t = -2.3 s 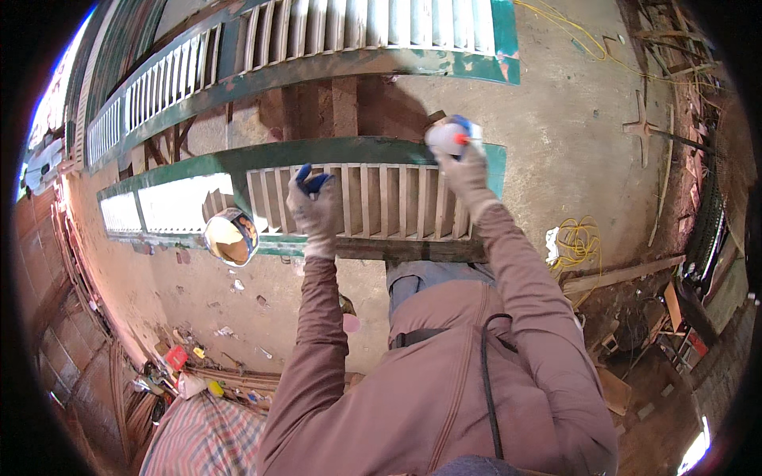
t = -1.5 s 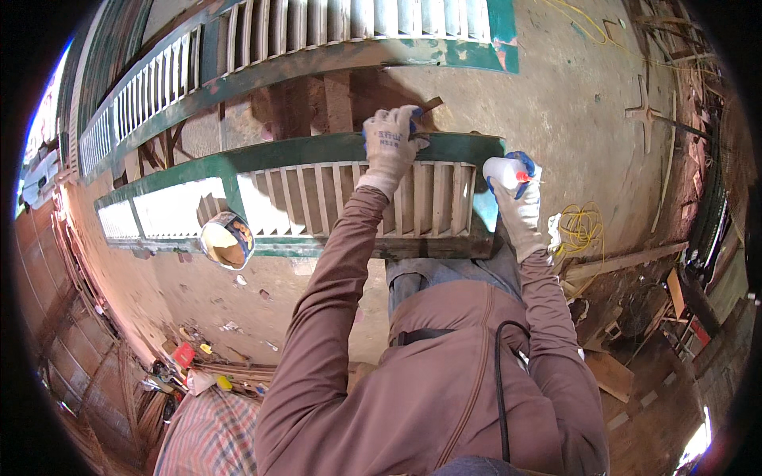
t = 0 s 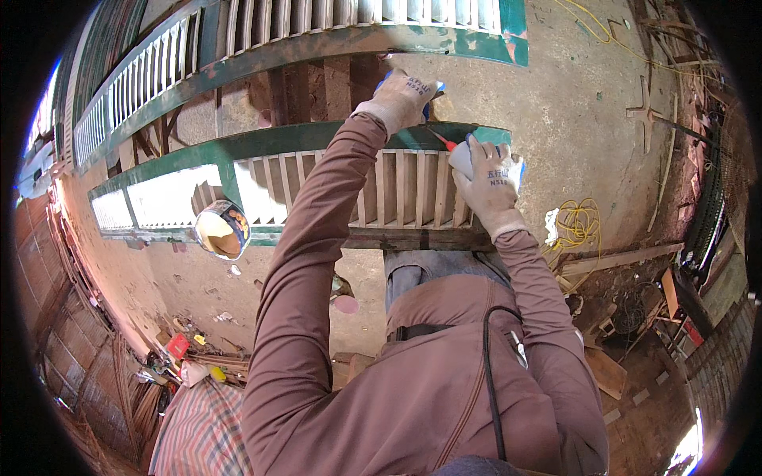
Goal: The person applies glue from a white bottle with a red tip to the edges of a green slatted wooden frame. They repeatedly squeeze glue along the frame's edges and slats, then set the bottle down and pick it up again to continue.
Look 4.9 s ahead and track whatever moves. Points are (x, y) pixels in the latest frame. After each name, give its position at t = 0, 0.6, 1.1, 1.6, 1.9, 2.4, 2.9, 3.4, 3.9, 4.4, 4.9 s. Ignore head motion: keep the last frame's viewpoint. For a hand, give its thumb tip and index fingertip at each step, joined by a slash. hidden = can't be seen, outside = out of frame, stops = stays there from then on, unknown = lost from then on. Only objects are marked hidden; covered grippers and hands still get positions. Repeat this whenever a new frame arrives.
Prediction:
white glue bottle with red tip: (466, 157) (465, 156) (469, 134) (438, 122) (442, 119) (451, 121) (451, 121) (440, 123) (434, 118) stops
round tin can of sawdust: (221, 230) (221, 230) (221, 230) (221, 230) (221, 230) (221, 230) (234, 225) (268, 171) (332, 110) stops
left hand: (419, 116)/(432, 86) (419, 113)/(425, 94) (418, 111)/(437, 86) (333, 127)/(327, 101) (336, 138)/(312, 119) (338, 136)/(322, 120) (233, 244)/(238, 259) (242, 187)/(239, 172) (295, 101)/(293, 95) (294, 104)/(290, 96) (294, 111)/(285, 100)
right hand: (459, 173)/(472, 138) (461, 170)/(473, 135) (450, 146)/(473, 113) (433, 136)/(436, 100) (441, 137)/(439, 99) (443, 135)/(447, 99) (443, 135)/(450, 101) (434, 136)/(439, 101) (428, 132)/(434, 100) stops

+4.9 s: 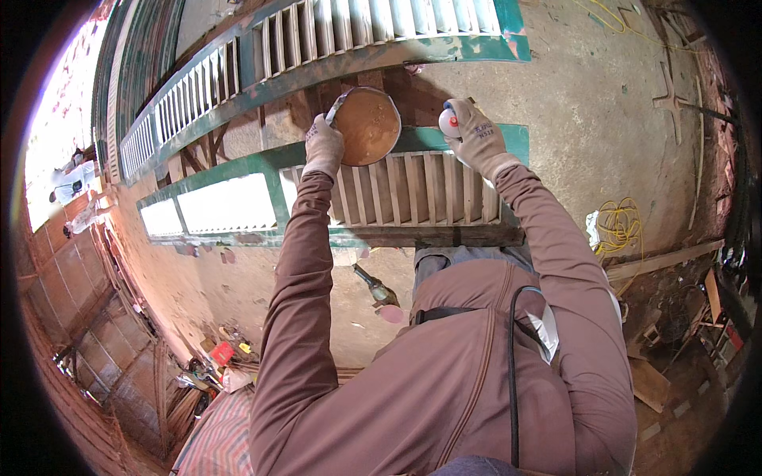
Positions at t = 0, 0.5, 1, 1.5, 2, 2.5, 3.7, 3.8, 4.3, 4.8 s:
white glue bottle with red tip: (451, 121) (452, 122) (451, 121) (449, 116) (466, 112) (462, 119) (463, 123) (462, 120) (463, 118) (452, 117)
round tin can of sawdust: (363, 126) (363, 126) (364, 126) (368, 127) (316, 203) (314, 218) (316, 211) stops
left hand: (330, 125)/(322, 116) (331, 124)/(323, 116) (331, 126)/(322, 117) (334, 131)/(327, 125) (295, 212)/(298, 210) (293, 229)/(296, 227) (281, 240)/(272, 230) (263, 250)/(260, 234) (329, 223)/(291, 206) (449, 202)/(435, 199)
right hand: (448, 135)/(449, 105) (449, 135)/(450, 105) (449, 136)/(449, 104) (450, 132)/(447, 99) (461, 126)/(463, 92) (466, 133)/(454, 101) (465, 135)/(453, 105) (464, 132)/(453, 102) (463, 130)/(454, 100) (451, 129)/(443, 96)

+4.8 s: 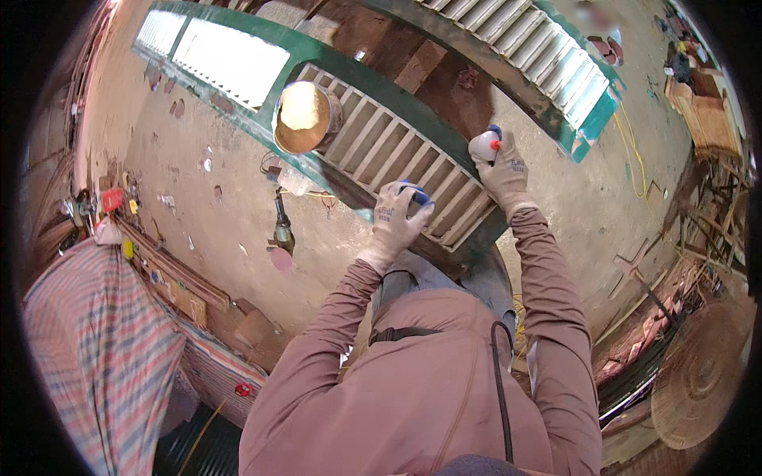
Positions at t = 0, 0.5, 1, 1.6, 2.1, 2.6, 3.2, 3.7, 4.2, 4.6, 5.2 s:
white glue bottle with red tip: (486, 146) (486, 145) (488, 145) (486, 125) (491, 140) (486, 137) (456, 113) (456, 104) (505, 171) (452, 240) (456, 257)
left hand: (430, 206)/(420, 195) (470, 222)/(462, 205) (507, 210)/(491, 183) (515, 195)/(491, 170) (528, 203)/(501, 177) (515, 191)/(482, 189) (510, 191)/(477, 198) (490, 196)/(486, 206) (527, 173)/(481, 176) (462, 221)/(437, 246) (464, 235)/(440, 260)
right hand: (475, 154)/(494, 127) (475, 152)/(490, 123) (478, 153)/(489, 123) (480, 138)/(484, 103) (489, 153)/(483, 120) (486, 149)/(474, 118) (460, 126)/(441, 102) (460, 119)/(442, 91) (516, 191)/(481, 163) (322, 109)/(312, 95) (294, 100)/(293, 90)

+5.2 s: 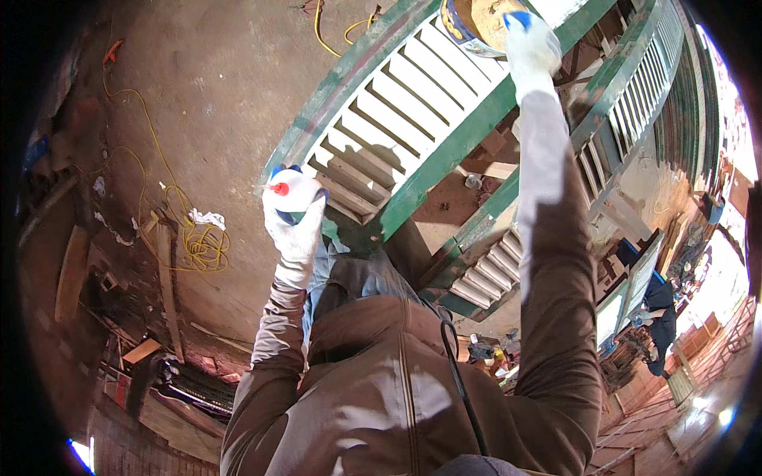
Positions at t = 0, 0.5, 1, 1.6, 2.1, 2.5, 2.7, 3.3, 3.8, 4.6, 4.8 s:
white glue bottle with red tip: (293, 193) (300, 205) (327, 204) (324, 202) (314, 206) (319, 207) (315, 209) (321, 208) (322, 206) (306, 207) (290, 213)
left hand: (324, 197)/(283, 172) (330, 212)/(290, 188) (356, 214)/(320, 186) (352, 213)/(314, 186) (342, 215)/(301, 188) (348, 219)/(309, 188) (345, 219)/(306, 190) (349, 220)/(312, 189) (350, 217)/(311, 187) (335, 217)/(296, 191) (319, 217)/(282, 198)
right hand: (508, 14)/(515, 16) (453, 158)/(460, 153) (461, 183)/(463, 157) (440, 202)/(425, 177) (447, 190)/(431, 169) (441, 205)/(419, 184) (445, 208)/(426, 182) (465, 175)/(458, 142) (458, 170)/(448, 142) (453, 184)/(441, 163) (448, 205)/(430, 186)

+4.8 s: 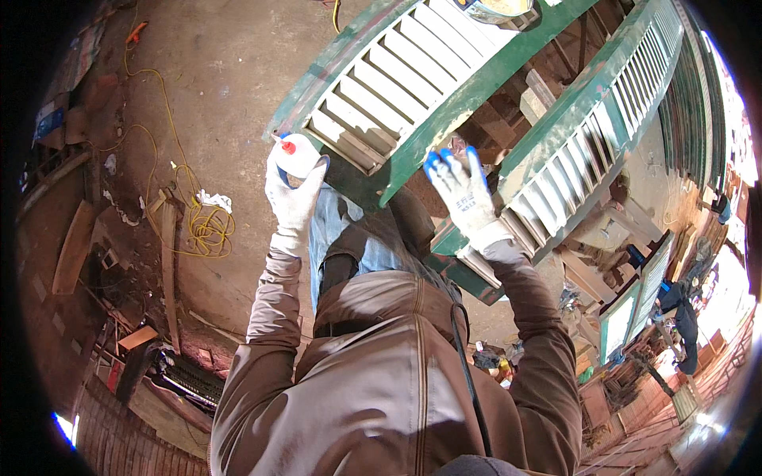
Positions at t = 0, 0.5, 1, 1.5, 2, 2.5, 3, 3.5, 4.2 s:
white glue bottle with red tip: (295, 156) (315, 166) (314, 167) (331, 165) (386, 187) (423, 213) (427, 208) (431, 205) (428, 214)
left hand: (324, 162)/(289, 142) (341, 176)/(307, 150) (340, 176)/(306, 151) (358, 179)/(324, 147) (403, 209)/(380, 164) (386, 214)/(369, 173) (357, 183)/(339, 155) (356, 182)/(339, 154) (352, 178)/(337, 164)
right hand: (457, 169)/(440, 149) (462, 157)/(457, 122) (430, 151)/(430, 156) (428, 149)/(429, 153) (410, 203)/(429, 170) (411, 208)/(428, 199) (417, 199)/(432, 202) (422, 196)/(436, 197) (419, 206)/(434, 204)

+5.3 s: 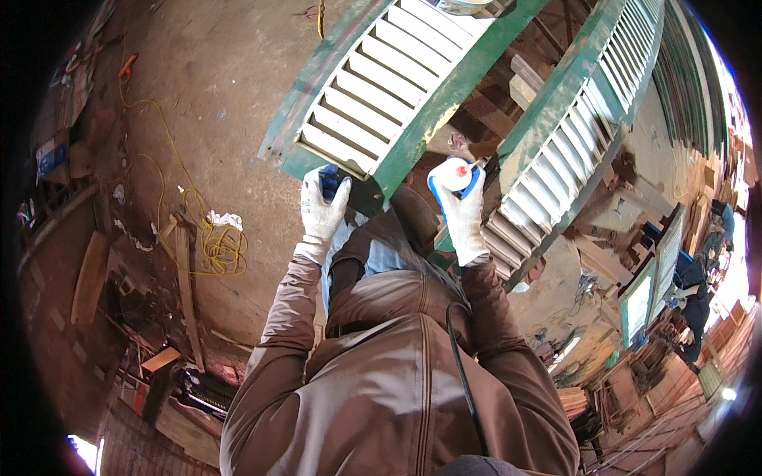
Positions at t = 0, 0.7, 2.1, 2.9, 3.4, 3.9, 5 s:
white glue bottle with red tip: (452, 177) (445, 156) (446, 157) (464, 158) (454, 152) (468, 168) (471, 167)
left hand: (345, 182)/(329, 170) (295, 108)/(278, 106) stops
right hand: (434, 180)/(458, 163) (427, 164)/(456, 134) (427, 165)/(455, 136) (446, 160)/(477, 141) (434, 160)/(470, 138) (450, 168)/(474, 150) (454, 176)/(482, 153)

